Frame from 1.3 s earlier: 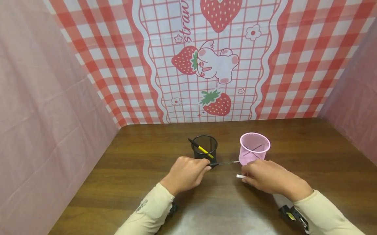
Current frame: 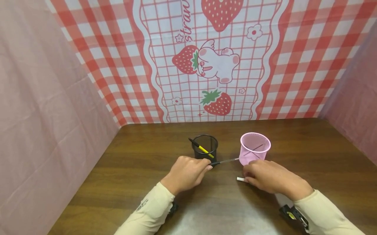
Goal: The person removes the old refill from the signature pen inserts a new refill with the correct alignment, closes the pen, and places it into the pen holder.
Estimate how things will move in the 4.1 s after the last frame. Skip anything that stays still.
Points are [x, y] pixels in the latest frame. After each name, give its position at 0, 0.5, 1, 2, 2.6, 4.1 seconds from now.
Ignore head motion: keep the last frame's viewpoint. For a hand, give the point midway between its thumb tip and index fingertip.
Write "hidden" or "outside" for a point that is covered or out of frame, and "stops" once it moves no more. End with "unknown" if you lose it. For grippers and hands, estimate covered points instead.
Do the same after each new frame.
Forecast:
right hand: [249, 180] [248, 180] [246, 175] [246, 169] [242, 166] [236, 168]

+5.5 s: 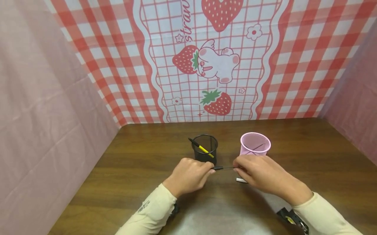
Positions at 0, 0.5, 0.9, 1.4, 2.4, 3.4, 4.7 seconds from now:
black pen grip section: [217, 168] [216, 168] [216, 168] [215, 166] [216, 166] [214, 166] [209, 169]
left hand: [215, 169] [215, 169] [215, 168] [215, 168] [217, 166] [222, 166] [224, 170]

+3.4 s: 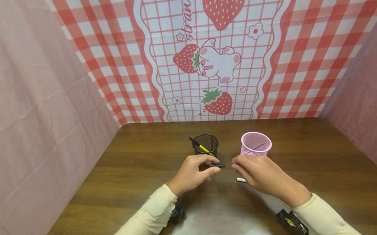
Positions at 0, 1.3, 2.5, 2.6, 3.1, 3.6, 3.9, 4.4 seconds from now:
black pen grip section: [215, 166] [210, 169] stops

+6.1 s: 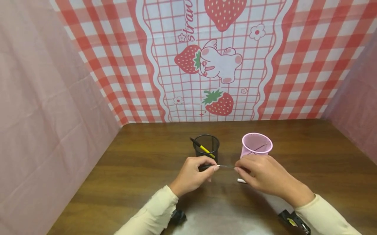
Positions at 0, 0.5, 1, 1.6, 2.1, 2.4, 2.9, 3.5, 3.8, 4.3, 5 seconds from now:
thin pen refill: [231, 167] [233, 167] [234, 165] [236, 165] [236, 165] [236, 166] [235, 167] [236, 168] [237, 169] [239, 171] [240, 176]
right hand: [239, 169] [240, 169] [242, 168] [245, 168] [244, 169] [245, 170] [245, 170] [245, 171] [245, 171] [247, 174] [248, 177]

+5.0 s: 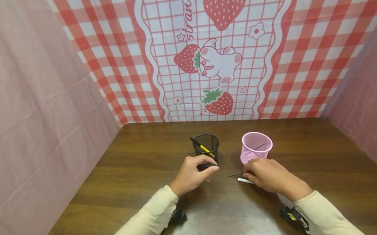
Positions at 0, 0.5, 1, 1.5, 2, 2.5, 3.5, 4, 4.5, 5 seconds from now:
right hand: [248, 176] [249, 178] [246, 174] [250, 163] [254, 156] [255, 152] [252, 153] stops

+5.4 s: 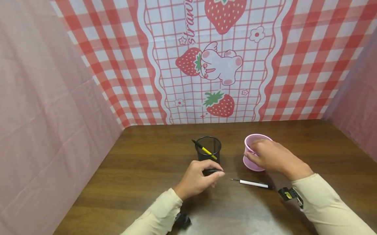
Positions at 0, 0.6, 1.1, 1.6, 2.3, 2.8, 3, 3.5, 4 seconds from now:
thin pen refill: hidden hidden [254, 141] [260, 139] [260, 137] [259, 136] [252, 143] [249, 153] [248, 159]
right hand: [251, 155] [251, 152] [254, 147] [258, 145] [260, 143] [259, 142] [256, 147] [251, 152] [249, 159]

